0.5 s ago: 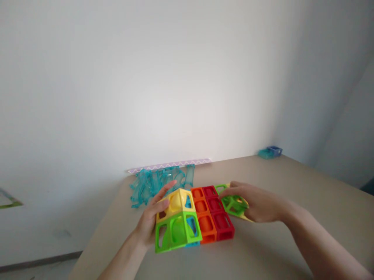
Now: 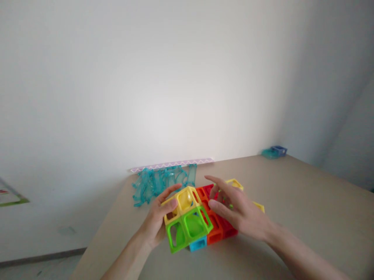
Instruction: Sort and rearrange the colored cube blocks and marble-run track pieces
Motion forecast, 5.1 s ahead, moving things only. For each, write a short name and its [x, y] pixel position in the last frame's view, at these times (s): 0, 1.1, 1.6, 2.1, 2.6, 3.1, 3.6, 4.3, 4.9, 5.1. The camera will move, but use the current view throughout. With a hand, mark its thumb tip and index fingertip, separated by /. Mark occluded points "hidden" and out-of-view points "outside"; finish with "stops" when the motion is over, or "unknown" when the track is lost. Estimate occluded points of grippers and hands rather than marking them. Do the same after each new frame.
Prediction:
green and yellow cube pair: [252, 210] [252, 210] [252, 210] [252, 210] [252, 210] [252, 210] [236, 199] [237, 203] [235, 203] [235, 202]
green and yellow cube pair: [195, 213] [271, 249] [257, 219] [255, 225] [246, 239] [244, 229] [245, 220] [243, 226] [241, 225] [240, 225]
green and yellow cube pair: [174, 224] [172, 232] [159, 242] [148, 250] [140, 238] stops
blue, orange and red cube row: [202, 193] [202, 193] [202, 193] [202, 193] [202, 193] [195, 188] stops
blue, orange and red cube row: [207, 207] [207, 207] [207, 207] [207, 207] [207, 207] [198, 202] [197, 202] stops
blue, orange and red cube row: [213, 233] [213, 233] [213, 233] [213, 233] [213, 233] [204, 221] [201, 223] [199, 224] stops
left hand: [179, 200]/[180, 185] [172, 222]/[185, 207] unknown
right hand: [213, 202]/[206, 179] [282, 252]/[257, 230] [273, 219]/[249, 208] [256, 237]/[245, 217] [248, 256]/[240, 232] [245, 241]/[236, 221] [240, 228]/[228, 203] [233, 212]/[225, 190] [234, 220]/[221, 192] [230, 208]/[220, 192]

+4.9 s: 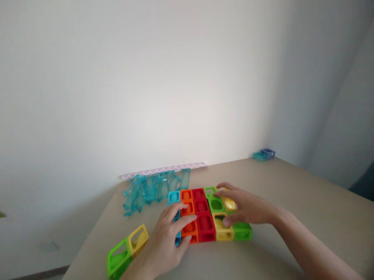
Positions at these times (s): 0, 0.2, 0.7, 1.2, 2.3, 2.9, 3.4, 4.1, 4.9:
green and yellow cube pair: [223, 205] [223, 205] [222, 205] [223, 207] hidden [236, 232] [237, 233] [236, 221] [237, 216]
green and yellow cube pair: [233, 229] [232, 229] [232, 229] [233, 232] hidden [242, 262] [244, 265] [257, 251] hidden
green and yellow cube pair: [215, 192] [216, 192] [215, 193] [216, 194] [221, 211] [229, 216] [233, 215] [193, 188] [161, 218]
blue, orange and red cube row: [186, 195] [186, 196] [186, 196] [187, 196] hidden [191, 205] [195, 203] [195, 203] [176, 202]
blue, orange and red cube row: [188, 208] [187, 209] [187, 209] [187, 210] hidden [186, 225] [189, 222] [196, 220] [193, 223]
blue, orange and red cube row: [189, 230] [188, 232] [188, 232] [186, 232] hidden [181, 250] [183, 248] [198, 247] [202, 246]
left hand: [185, 235]/[197, 218] [181, 235]/[196, 218] [179, 235]/[197, 218] [205, 250]/[222, 228] unknown
right hand: [226, 224]/[213, 196] [222, 212]/[213, 196] [219, 211]/[213, 197] [213, 201]/[206, 200] [211, 206]/[214, 209] [214, 207]/[223, 210] [221, 204]/[228, 206] [188, 173]/[195, 184] [151, 208]/[159, 209]

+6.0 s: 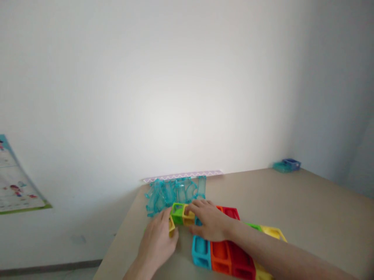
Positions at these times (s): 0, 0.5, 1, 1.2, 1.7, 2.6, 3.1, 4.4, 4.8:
green and yellow cube pair: [264, 233] [264, 233] [264, 233] [264, 233] [260, 229] [257, 222] [260, 223] [258, 223] [256, 222]
green and yellow cube pair: [264, 273] [264, 273] [264, 273] [264, 273] [273, 275] [277, 245] [281, 247] [280, 246] [279, 244]
green and yellow cube pair: [167, 226] [145, 229] [144, 227] [143, 227] [142, 230] [136, 236] stops
green and yellow cube pair: [183, 215] [180, 219] [178, 219] [178, 219] [178, 219] [178, 239] [181, 249] stops
blue, orange and red cube row: [219, 212] [215, 208] [207, 213] [208, 213] [208, 217] [213, 221] [216, 224] hidden [216, 220]
blue, orange and red cube row: [213, 229] [213, 229] [214, 230] [214, 230] [214, 233] [220, 236] [225, 239] stops
blue, orange and red cube row: [221, 256] [222, 256] [222, 259] [223, 259] [221, 257] [232, 263] [240, 266] [239, 270] [240, 270]
left hand: [172, 225]/[172, 208] [171, 225]/[170, 221] [167, 220]/[166, 224] [165, 219]/[166, 225] [166, 222]/[167, 228] [166, 226]/[178, 218] [172, 229]/[182, 218] unknown
right hand: [190, 232]/[186, 217] [193, 227]/[190, 220] [201, 201]/[194, 203] [200, 201]/[194, 204] [200, 200]/[194, 203] [238, 271]/[218, 247] [250, 278]/[222, 242] [247, 276]/[215, 240] [244, 270]/[216, 249]

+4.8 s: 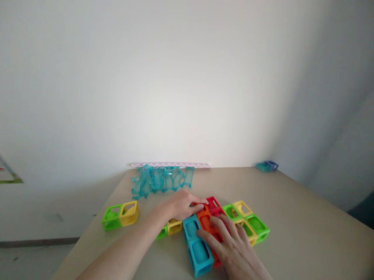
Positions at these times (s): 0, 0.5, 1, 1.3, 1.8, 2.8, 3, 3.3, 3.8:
green and yellow cube pair: [237, 211] [241, 216] [212, 218] [211, 217] [218, 216] stops
green and yellow cube pair: [253, 230] [259, 236] [225, 237] [223, 238] [230, 237] stops
blue, orange and red cube row: [206, 223] [212, 234] [177, 237] [174, 233] [183, 229] [187, 237] [186, 235] stops
blue, orange and red cube row: [215, 250] [222, 262] [182, 262] [176, 261] [186, 255] [191, 256] stops
left hand: [204, 207]/[209, 203] [203, 203]/[209, 201] [206, 201]/[211, 198] [208, 202]/[212, 199] [206, 200]/[211, 198] [204, 219]/[211, 210] [204, 219]/[210, 214] stops
right hand: [219, 250]/[198, 232] [219, 259]/[204, 242] [171, 255]/[165, 248] [164, 252]/[162, 238] [176, 245]/[170, 231] unknown

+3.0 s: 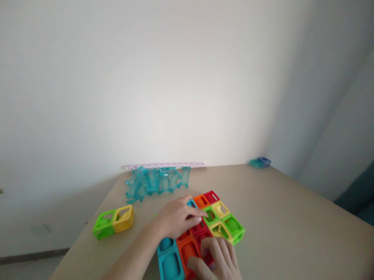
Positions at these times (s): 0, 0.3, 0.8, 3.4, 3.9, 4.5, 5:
green and yellow cube pair: [216, 212] [216, 212] [216, 212] [216, 212] [216, 212] [205, 206] [202, 202]
green and yellow cube pair: [228, 231] [228, 231] [228, 231] [227, 232] [239, 249] [283, 269] [230, 265]
blue, orange and red cube row: [202, 201] [202, 201] [202, 201] [202, 201] [202, 201] [193, 196] [188, 197]
blue, orange and red cube row: [183, 236] [183, 234] [182, 235] [183, 244] [183, 244] [184, 239] [186, 234]
blue, orange and red cube row: [191, 257] [190, 257] [190, 258] [193, 268] [195, 273] [246, 223] [225, 216]
left hand: [201, 218]/[206, 212] [200, 218]/[206, 214] [201, 218]/[205, 214] [194, 231]/[207, 218] [201, 222]/[203, 220] [197, 211]/[199, 211] [186, 210]/[190, 192]
right hand: [190, 261]/[188, 259] [183, 264]/[177, 266] [183, 263]/[180, 267] [193, 271]/[194, 260] [198, 275]/[203, 273] [248, 222]/[245, 230] [226, 228]/[220, 225]

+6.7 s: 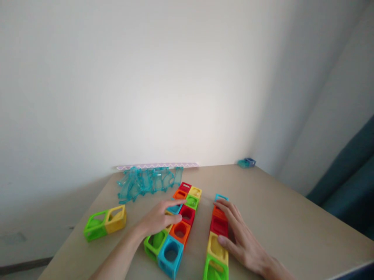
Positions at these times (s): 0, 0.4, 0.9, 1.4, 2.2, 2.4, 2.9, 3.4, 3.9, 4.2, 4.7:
green and yellow cube pair: [193, 198] [193, 198] [192, 195] [192, 195] [195, 201] [201, 213] [211, 233] [216, 232] stops
green and yellow cube pair: [217, 259] [216, 235] [216, 200] [211, 197] [217, 191] [217, 191] [208, 194] [174, 196] [167, 199] [167, 199] [164, 206]
green and yellow cube pair: [160, 236] [160, 236] [163, 239] [164, 238] [159, 235] [157, 235] [160, 231] [165, 221] stops
blue, orange and red cube row: [180, 196] [180, 196] [180, 195] [180, 194] [181, 199] [186, 205] [196, 215] [201, 213] stops
blue, orange and red cube row: [180, 233] [180, 233] [183, 229] [184, 228] [178, 237] [173, 245] [171, 251] [175, 243] stops
blue, orange and red cube row: [220, 214] [237, 209] [229, 239] [219, 233] [230, 220] [230, 220] [240, 208] [201, 199] [197, 196] [197, 196] [196, 200]
left hand: [181, 218]/[187, 201] [182, 218]/[186, 200] [183, 213]/[185, 198] [183, 213]/[184, 198] [174, 217]/[183, 198] [175, 220]/[187, 204] [172, 219]/[182, 210] [156, 187]/[164, 183] [156, 196]/[161, 186] [157, 193]/[162, 187] [160, 192]/[165, 192]
right hand: [218, 237]/[215, 206] [233, 221]/[228, 205] [221, 208]/[233, 225] [217, 205]/[223, 222] [223, 196]/[223, 202] [223, 196]/[223, 202] [221, 190]/[218, 190] [186, 183]/[184, 180] [211, 177]/[207, 182] [206, 186]/[203, 192] [205, 187]/[205, 199]

